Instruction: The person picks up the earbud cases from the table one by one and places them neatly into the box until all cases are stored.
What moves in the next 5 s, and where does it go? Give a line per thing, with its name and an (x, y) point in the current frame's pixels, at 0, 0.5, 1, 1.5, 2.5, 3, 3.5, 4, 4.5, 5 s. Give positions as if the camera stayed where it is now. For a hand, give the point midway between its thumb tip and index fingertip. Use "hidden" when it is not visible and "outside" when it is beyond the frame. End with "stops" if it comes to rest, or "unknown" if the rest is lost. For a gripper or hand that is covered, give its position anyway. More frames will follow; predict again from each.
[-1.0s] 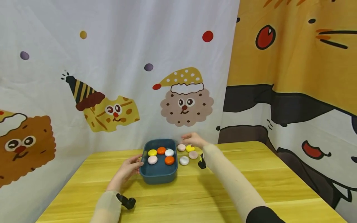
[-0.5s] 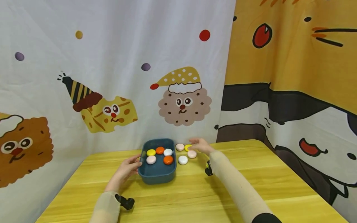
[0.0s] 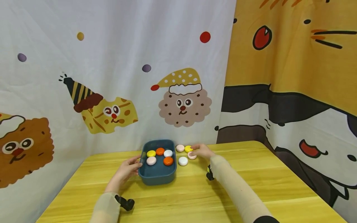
pink earbud case: (192, 155) (192, 155) (192, 155) (192, 155) (194, 152) (194, 147) (194, 146) (195, 144) stops
right hand: (191, 152) (192, 153) (191, 154) (191, 155) (193, 153) (193, 148) (193, 146) (195, 144) stops

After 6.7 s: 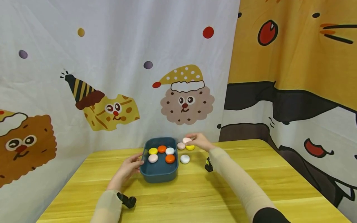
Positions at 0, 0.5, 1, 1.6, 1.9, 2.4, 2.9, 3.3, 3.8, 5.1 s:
pink earbud case: (187, 141) (182, 139) (176, 138) (171, 138) (170, 138) (167, 138) (166, 139) (164, 140) (163, 142) (162, 146)
right hand: (186, 141) (180, 140) (175, 139) (171, 138) (169, 138) (166, 139) (165, 139) (163, 141) (162, 142) (161, 146)

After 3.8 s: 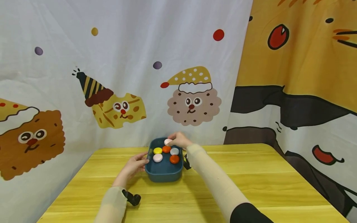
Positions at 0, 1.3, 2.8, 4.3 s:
pink earbud case: (168, 142) (167, 146) (167, 155) (167, 155)
right hand: (167, 142) (167, 146) (184, 142) (189, 158)

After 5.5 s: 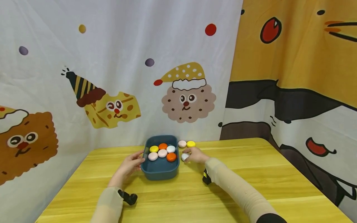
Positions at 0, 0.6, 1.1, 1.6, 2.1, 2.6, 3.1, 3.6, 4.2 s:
white earbud case: (186, 157) (189, 151) (189, 148) (188, 145) (188, 142) (186, 140) (185, 139) (182, 139) (178, 141)
right hand: (184, 158) (187, 152) (188, 149) (187, 146) (186, 143) (185, 141) (184, 140) (181, 140) (176, 142)

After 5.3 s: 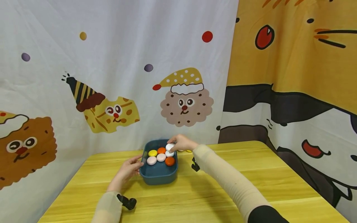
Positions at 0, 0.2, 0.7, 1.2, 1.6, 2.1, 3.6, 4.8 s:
white earbud case: (170, 147) (170, 147) (167, 148) (165, 150) (163, 151) (162, 154) (158, 147) (159, 166)
right hand: (168, 149) (169, 148) (165, 149) (163, 151) (162, 153) (160, 155) (156, 147) (160, 151)

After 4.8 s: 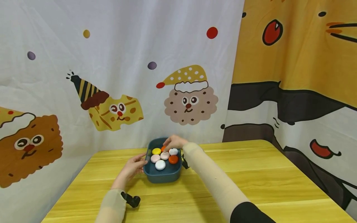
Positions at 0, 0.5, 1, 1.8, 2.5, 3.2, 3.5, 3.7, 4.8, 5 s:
yellow earbud case: (193, 146) (193, 146) (193, 146) (193, 146) (193, 146) (193, 146) (193, 146) (193, 146) (198, 142) (198, 141)
right hand: (164, 149) (170, 145) (183, 140) (196, 142) (196, 145) (194, 146) (193, 147) (193, 148) (198, 143) (198, 142)

